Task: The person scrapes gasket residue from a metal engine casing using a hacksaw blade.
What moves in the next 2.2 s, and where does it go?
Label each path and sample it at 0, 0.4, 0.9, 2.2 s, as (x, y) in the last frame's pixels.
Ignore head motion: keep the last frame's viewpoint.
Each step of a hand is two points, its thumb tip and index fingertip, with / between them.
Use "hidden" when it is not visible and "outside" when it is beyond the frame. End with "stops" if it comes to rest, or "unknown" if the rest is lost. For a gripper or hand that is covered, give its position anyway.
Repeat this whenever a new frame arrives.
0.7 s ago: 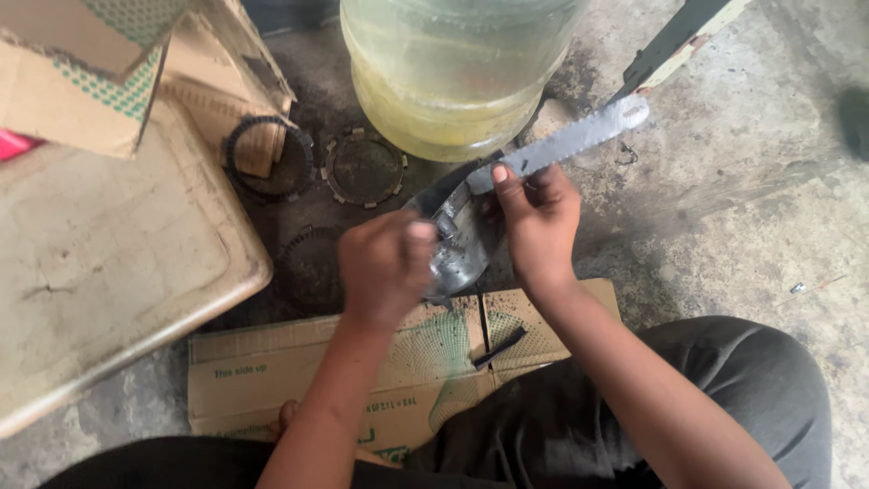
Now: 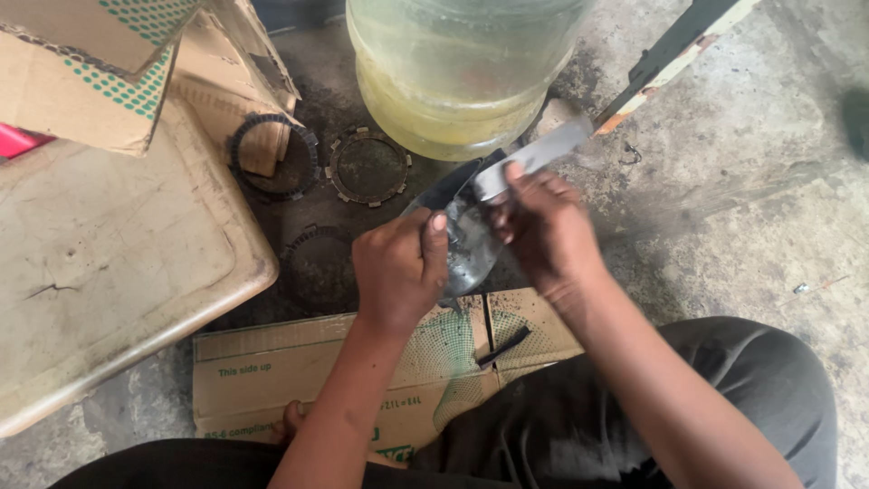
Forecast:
hacksaw blade: (535, 156) (563, 155) (539, 164) (693, 108)
left hand: (443, 212)/(437, 232) (442, 211)/(435, 226) (439, 211)/(432, 230) (411, 207)/(406, 237)
right hand: (510, 168)/(514, 192) (496, 188)/(494, 196) (485, 203)/(486, 228) (614, 127)/(603, 148)

